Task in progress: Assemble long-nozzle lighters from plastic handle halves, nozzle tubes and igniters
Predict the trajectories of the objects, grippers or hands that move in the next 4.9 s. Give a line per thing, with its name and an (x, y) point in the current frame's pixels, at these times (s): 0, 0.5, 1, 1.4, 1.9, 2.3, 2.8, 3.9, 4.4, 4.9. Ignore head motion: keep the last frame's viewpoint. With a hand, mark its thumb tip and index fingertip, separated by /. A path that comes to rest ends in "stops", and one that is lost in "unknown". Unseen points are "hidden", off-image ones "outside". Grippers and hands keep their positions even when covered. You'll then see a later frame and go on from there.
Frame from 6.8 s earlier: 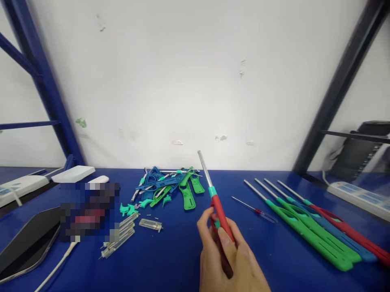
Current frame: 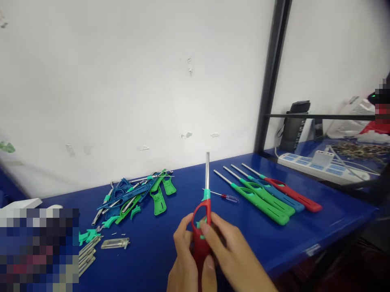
red long-nozzle lighter: (205, 214) (303, 178) (279, 181) (247, 184) stops
green plastic handle half: (158, 199) (158, 199) (158, 199) (158, 199) (165, 208) (162, 207) (165, 225) (178, 227) (173, 229) (173, 229)
right hand: (205, 219)/(201, 221) (303, 169)/(299, 170) (214, 167)/(215, 168) (162, 201)/(164, 190) (160, 216)/(163, 207) (155, 219)/(161, 212) (151, 224)/(177, 221) (182, 235)/(185, 224) (191, 213)/(191, 206) (214, 201)/(212, 205)

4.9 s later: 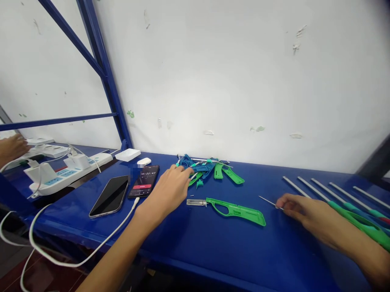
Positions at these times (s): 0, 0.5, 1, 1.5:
metal nozzle tube with teal collar and wires: (210, 160) (212, 159) (219, 145) (211, 187)
left hand: (187, 177)/(191, 174) (213, 165)/(213, 158) (212, 150)/(216, 147) (208, 186)/(218, 181)
right hand: (284, 207)/(280, 210) (277, 204)/(271, 204) (274, 195)/(268, 189) (238, 211)/(235, 211)

